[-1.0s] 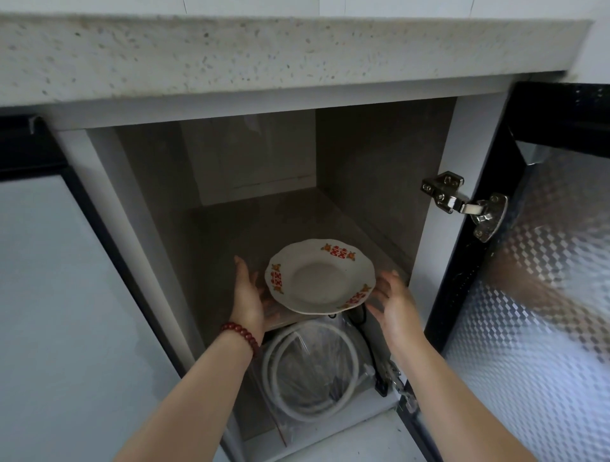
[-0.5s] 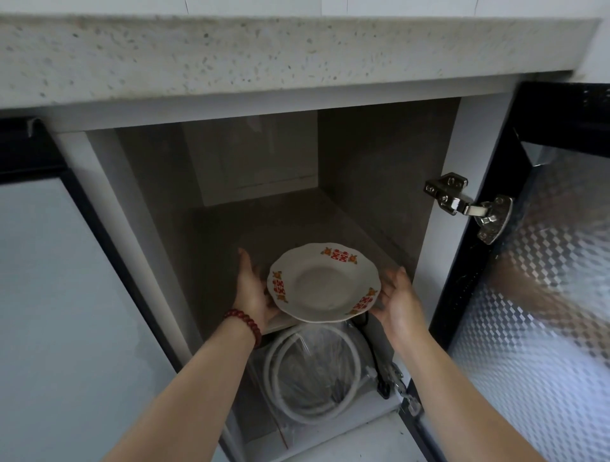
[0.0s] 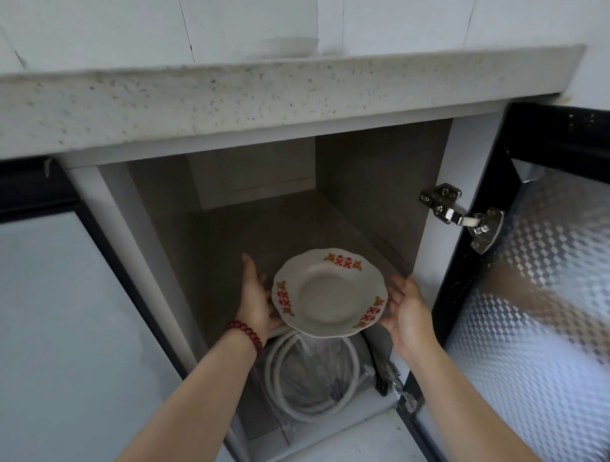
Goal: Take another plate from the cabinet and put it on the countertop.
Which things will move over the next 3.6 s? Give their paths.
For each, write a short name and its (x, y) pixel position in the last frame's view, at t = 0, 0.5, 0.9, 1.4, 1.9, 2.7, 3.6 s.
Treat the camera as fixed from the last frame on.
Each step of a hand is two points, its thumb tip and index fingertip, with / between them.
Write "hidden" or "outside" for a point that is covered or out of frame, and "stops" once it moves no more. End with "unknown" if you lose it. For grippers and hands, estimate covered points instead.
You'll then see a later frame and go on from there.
white plate with red and orange pattern: (329, 292) (360, 287) (494, 243) hidden outside outside (274, 7)
left hand: (248, 252)/(272, 270) (250, 222)/(282, 265) (266, 133)/(326, 256) outside outside outside outside/(230, 24)
right hand: (407, 276)/(389, 273) (462, 261)/(444, 266) outside unknown

